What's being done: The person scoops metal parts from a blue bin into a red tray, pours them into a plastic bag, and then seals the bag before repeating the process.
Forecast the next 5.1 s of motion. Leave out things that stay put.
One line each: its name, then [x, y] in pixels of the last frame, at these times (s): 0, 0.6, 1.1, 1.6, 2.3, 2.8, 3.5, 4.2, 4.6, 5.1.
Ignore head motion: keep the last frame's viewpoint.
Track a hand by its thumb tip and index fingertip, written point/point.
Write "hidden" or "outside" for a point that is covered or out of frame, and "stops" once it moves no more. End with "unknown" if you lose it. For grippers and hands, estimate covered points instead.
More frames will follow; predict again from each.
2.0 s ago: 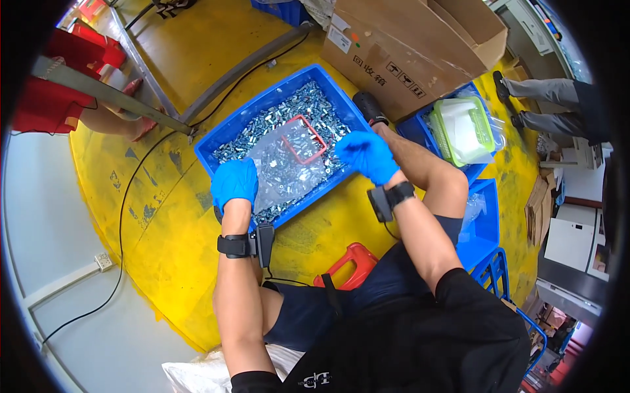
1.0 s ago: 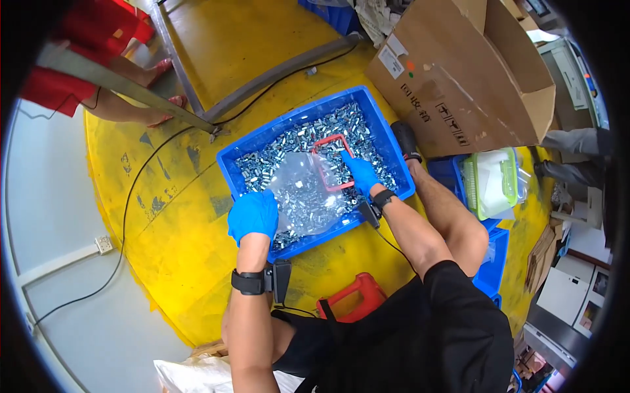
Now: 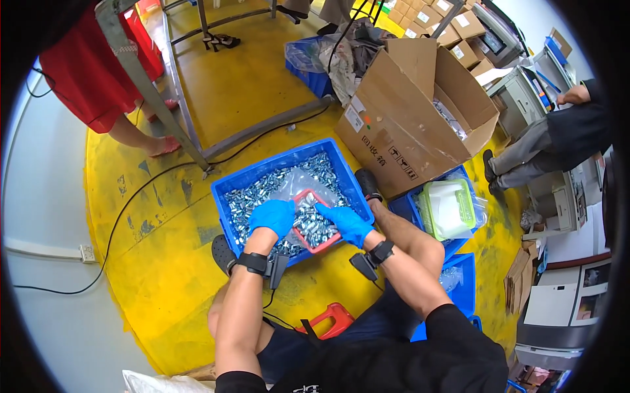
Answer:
small red tray: [315, 221] [287, 202] [268, 201] [335, 181] [319, 201] [313, 220] [322, 220] [299, 210] [290, 209] [292, 218]
clear plastic bag: [300, 189] [266, 208] [255, 216] [256, 201] [256, 201] [256, 201] [256, 201] [258, 201] [252, 206] [257, 200]
left hand: [287, 206]/[283, 211] [253, 205]/[253, 213] [238, 209]/[238, 219] [282, 238]/[268, 231] [291, 247]/[269, 244] [298, 233]/[280, 236] [287, 210]/[279, 197] [267, 226]/[268, 221] [261, 233]/[246, 215] [269, 232]/[255, 211]
right hand: [319, 208]/[317, 208] [269, 178]/[272, 176] [255, 189]/[262, 187] [335, 180]/[338, 179] [329, 213]/[330, 202] [315, 233]/[321, 223] [330, 225]/[328, 219] [318, 207]/[317, 209] [306, 204]/[305, 206] [305, 211]/[304, 210]

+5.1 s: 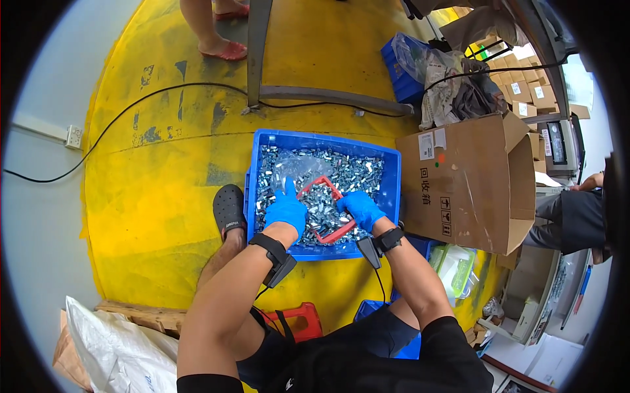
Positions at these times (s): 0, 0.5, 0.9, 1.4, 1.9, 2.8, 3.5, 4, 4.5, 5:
small red tray: [326, 210] [333, 192] [332, 188] [354, 208] [359, 221] stops
clear plastic bag: [298, 172] [297, 174] [295, 175] [296, 176] [294, 179] [295, 181] [299, 186] [447, 307] [406, 373] [395, 346]
left hand: [296, 213]/[291, 182] [300, 212]/[298, 199] [300, 208]/[298, 196] [303, 204]/[290, 197] [298, 210]/[284, 203] [287, 198]/[275, 197] [277, 187]/[270, 185] [295, 165]/[288, 151] [318, 193]/[316, 185] [271, 207]/[271, 193]
right hand: [342, 211]/[340, 209] [323, 171]/[330, 170] [324, 167]/[334, 164] [366, 213]/[359, 209] [324, 190]/[329, 201] [302, 196]/[306, 194] [304, 176]/[309, 187] [471, 316]/[472, 301] [427, 373]/[421, 370] [397, 349]/[394, 351]

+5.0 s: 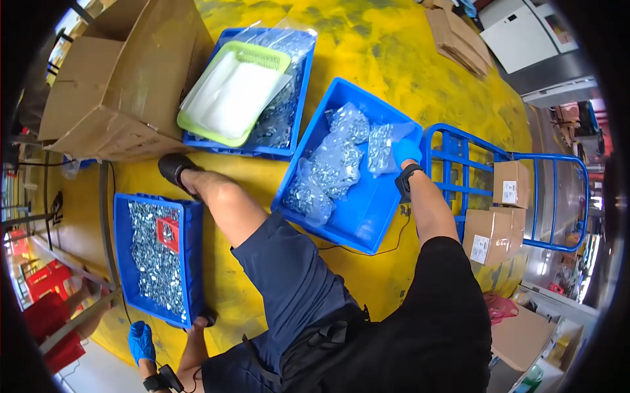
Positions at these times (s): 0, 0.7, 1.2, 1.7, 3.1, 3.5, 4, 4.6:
small red tray: [168, 233] [168, 233] [168, 233] [167, 231] [156, 246] stops
clear plastic bag: hidden hidden hidden hidden hidden [227, 99] [234, 96] [240, 89]
left hand: [146, 326]/[141, 322] [181, 276]/[180, 275] [173, 287]/[166, 287] [174, 278]/[165, 285] [159, 274]/[155, 274] [157, 284]/[155, 281] [159, 290]/[157, 287] [163, 295]/[163, 291]
right hand: [392, 146]/[397, 147] [112, 221]/[124, 230] [147, 217]/[152, 213] [173, 213]/[172, 202] [156, 238]/[160, 237] [227, 109]/[227, 105] [253, 121]/[248, 112] [252, 114]/[254, 109]

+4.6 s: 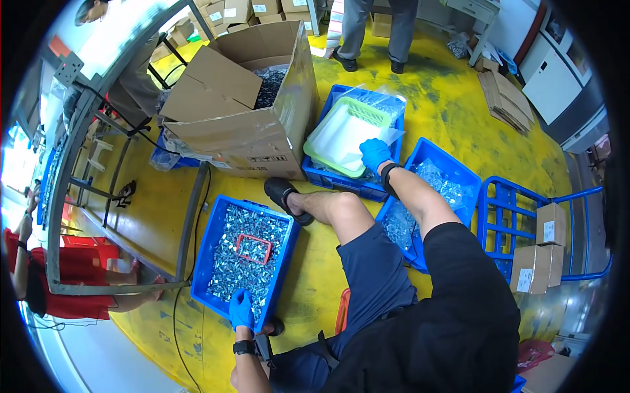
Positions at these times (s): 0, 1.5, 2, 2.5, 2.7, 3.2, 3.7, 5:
clear plastic bag: [356, 136] [230, 281] [249, 280] [246, 282] [231, 273] [243, 262] [239, 264] [232, 279]
left hand: [247, 292]/[245, 290] [202, 282]/[206, 279] [245, 273]/[248, 280] [235, 276]/[239, 280] [234, 277]/[232, 281] [244, 279]/[246, 285] [257, 280]/[257, 284] [219, 289]/[224, 296]
right hand: [364, 157]/[364, 154] [254, 265]/[258, 264] [254, 285]/[264, 273] [246, 276]/[263, 272] [250, 271]/[265, 272] [265, 265]/[282, 268] [258, 251]/[249, 266] [260, 234]/[263, 240]

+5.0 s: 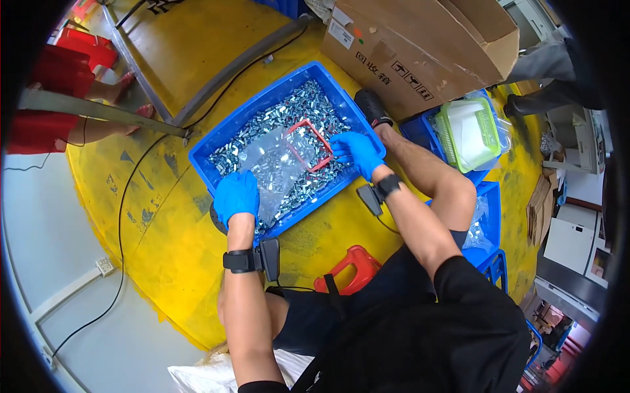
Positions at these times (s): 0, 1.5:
small red tray: [309, 145] [337, 159]
left hand: [247, 172]/[242, 183] [247, 161]/[246, 168]
right hand: [335, 138]/[328, 145] [347, 133]/[338, 132]

